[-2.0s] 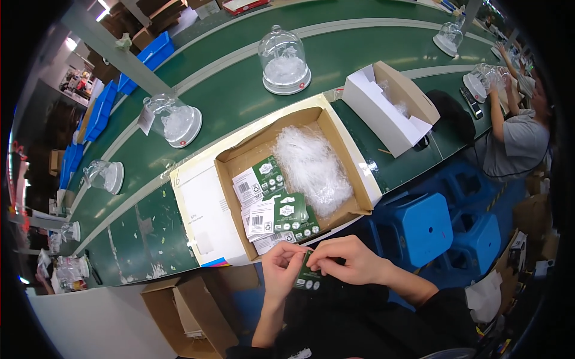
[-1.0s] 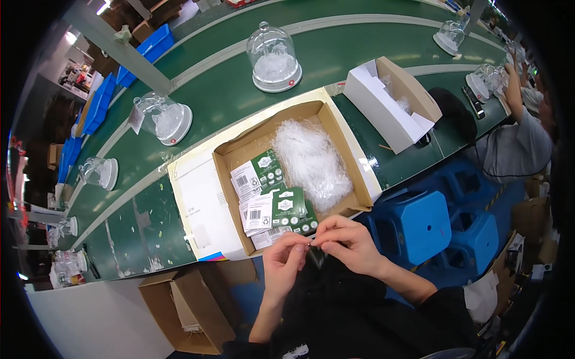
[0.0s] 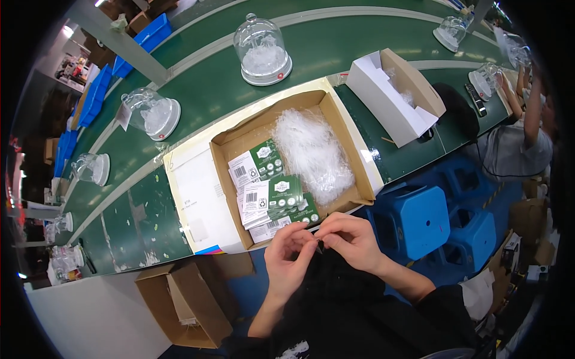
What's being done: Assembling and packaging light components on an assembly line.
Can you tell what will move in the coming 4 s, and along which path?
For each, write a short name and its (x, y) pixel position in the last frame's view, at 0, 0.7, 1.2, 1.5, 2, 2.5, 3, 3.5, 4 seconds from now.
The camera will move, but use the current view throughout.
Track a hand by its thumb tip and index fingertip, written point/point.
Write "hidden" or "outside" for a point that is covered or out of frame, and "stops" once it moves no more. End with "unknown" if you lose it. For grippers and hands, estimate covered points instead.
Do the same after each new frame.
green and white hang tag: (321, 249) (308, 277) (271, 293) (254, 294) (214, 237) (196, 62) (207, 55) (203, 61) hidden
thin clear plastic tag fastener: (317, 236) hidden hidden hidden (262, 154) (219, 36) (218, 35) (215, 37) (210, 40)
left hand: (314, 242)/(304, 223) (313, 240)/(308, 227) (299, 242)/(292, 225) (295, 239)/(291, 224) (277, 190)/(247, 156) (210, 48)/(208, 42) (212, 44)/(209, 42) (204, 43)/(205, 40) (201, 45)/(200, 36)
right hand: (324, 238)/(317, 235) (317, 238)/(316, 233) (302, 245)/(297, 239) (300, 244)/(294, 240) (269, 156)/(268, 153) (229, 32)/(232, 33) (227, 31)/(228, 30) (221, 37)/(223, 37) (221, 42)/(224, 43)

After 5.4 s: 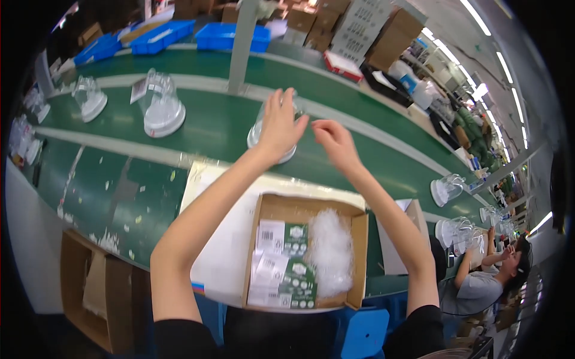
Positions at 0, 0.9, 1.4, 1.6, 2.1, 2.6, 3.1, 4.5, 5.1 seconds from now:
green and white hang tag: (286, 270) (262, 298) (309, 329) (307, 315) (319, 320) (318, 319) (308, 314) (312, 318) (323, 318)
thin clear plastic tag fastener: hidden hidden hidden hidden hidden (357, 273) (361, 275) (326, 310) (331, 306)
left hand: (305, 120)/(300, 94) (263, 296)/(265, 284) (293, 319)/(308, 315) (291, 319)/(307, 317) (306, 327)/(318, 319) (307, 325)/(316, 322) (298, 319)/(305, 313) (299, 308)/(302, 300) (310, 315)/(317, 302)
right hand: (320, 131)/(316, 130) (349, 277)/(355, 272) (348, 276)/(353, 273) (349, 276)/(352, 274) (356, 276)/(357, 274) (362, 277)/(361, 277) (367, 279)/(364, 278) (333, 316)/(334, 311) (332, 313)/(337, 309)

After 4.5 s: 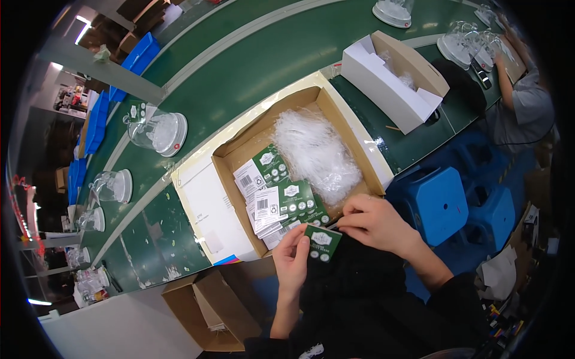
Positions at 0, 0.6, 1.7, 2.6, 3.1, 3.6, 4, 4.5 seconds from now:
green and white hang tag: (321, 243) (326, 242) (336, 246) (333, 260) (333, 257) (322, 243) (332, 254) (333, 236)
thin clear plastic tag fastener: (333, 226) (327, 224) (326, 224) hidden hidden hidden (317, 224) (330, 220)
left hand: (307, 237)/(308, 226) (320, 240)/(317, 223) (324, 240)/(321, 223) (318, 236)/(317, 232) (313, 231)/(312, 221) (303, 227)/(305, 229) (320, 230)/(319, 233) (326, 233)/(326, 229)
right hand: (346, 229)/(344, 224) (334, 231)/(335, 224) (333, 228)/(332, 222) (327, 243)/(322, 237) (323, 232)/(314, 224) (327, 220)/(318, 215) (330, 227)/(319, 221) (346, 223)/(330, 215)

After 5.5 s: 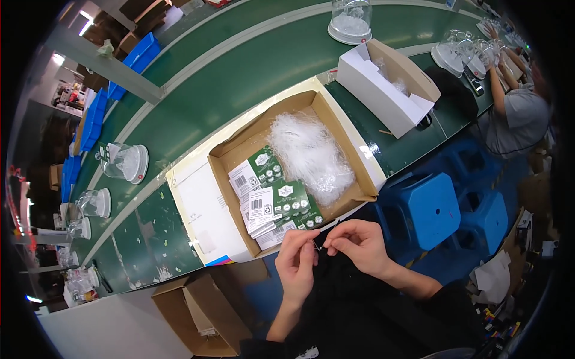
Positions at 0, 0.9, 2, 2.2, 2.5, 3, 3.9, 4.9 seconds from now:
green and white hang tag: (320, 251) hidden hidden hidden hidden hidden (329, 257) (347, 248)
thin clear plastic tag fastener: (321, 243) hidden hidden hidden hidden hidden hidden (369, 237)
left hand: (309, 242)/(316, 231) (310, 234)/(311, 233) (308, 231)/(309, 229) (311, 234)/(311, 230) (312, 236)/(312, 233) (313, 241)/(312, 238) (317, 241)/(317, 240) (212, 301)/(228, 289)
right hand: (333, 240)/(329, 238) (322, 238)/(319, 232) (320, 234)/(318, 228) (321, 233)/(318, 227) (323, 236)/(324, 230) (323, 245)/(324, 238) (326, 247)/(326, 241) (375, 235)/(377, 236)

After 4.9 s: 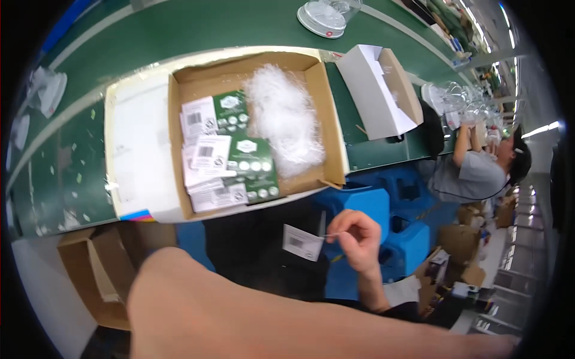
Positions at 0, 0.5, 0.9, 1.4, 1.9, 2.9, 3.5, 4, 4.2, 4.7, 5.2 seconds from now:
green and white hang tag: (303, 242) (281, 254) (276, 230) (279, 229) (271, 230) (274, 234) (274, 239) (271, 232) (272, 235) (275, 241) (332, 209)
thin clear plastic tag fastener: (331, 235) (305, 255) (295, 235) hidden hidden hidden (292, 233) hidden hidden hidden (352, 183)
left hand: (173, 340)/(218, 320) (173, 209)/(225, 174) (290, 207)/(360, 174) (397, 172)/(447, 158) (378, 192)/(426, 171) (358, 234)/(399, 204) (316, 239)/(357, 205) (323, 206)/(350, 182) (325, 179)/(352, 159) (258, 178)/(280, 150) (314, 220)/(303, 143)
right hand: (339, 235)/(340, 236) (317, 251)/(318, 250) (305, 235)/(307, 234) (297, 231)/(298, 229) (295, 232)/(296, 229) (295, 234)/(295, 231) (300, 234)/(300, 232) (293, 232)/(294, 229) (289, 235)/(289, 233) (301, 237)/(301, 235) (363, 178)/(362, 175)

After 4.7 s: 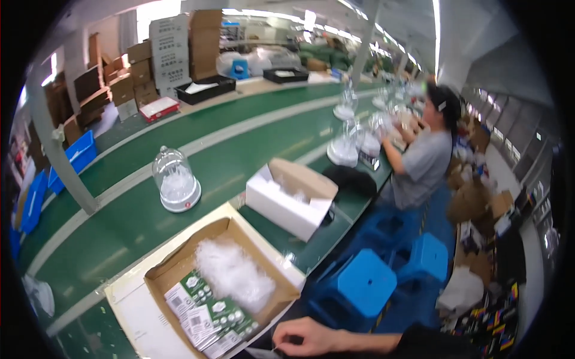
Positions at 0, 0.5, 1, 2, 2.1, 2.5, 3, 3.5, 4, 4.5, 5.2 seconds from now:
green and white hang tag: (263, 354) (263, 326) (210, 303) (149, 171) (149, 170) (143, 175) hidden hidden hidden (118, 196) (118, 196)
thin clear plastic tag fastener: hidden (272, 299) (223, 283) (151, 160) (152, 159) (148, 162) hidden hidden hidden hidden hidden
left hand: (198, 328)/(203, 309) (260, 333)/(223, 294) (225, 291)/(220, 268) (145, 163)/(145, 160) (145, 163)/(145, 159) (143, 167)/(143, 162) (152, 173)/(149, 162) (146, 171)/(145, 164) (141, 175)/(139, 170) (233, 322)/(214, 298) (201, 313)/(198, 303)
right hand: (282, 342)/(282, 341) (277, 291)/(276, 289) (227, 271)/(225, 271) (157, 156)/(159, 156) (156, 157)/(159, 157) (151, 163)/(158, 165) (148, 166)/(156, 170) (147, 168)/(151, 172) (142, 170)/(147, 174) (246, 270)/(244, 269) (252, 264)/(254, 261)

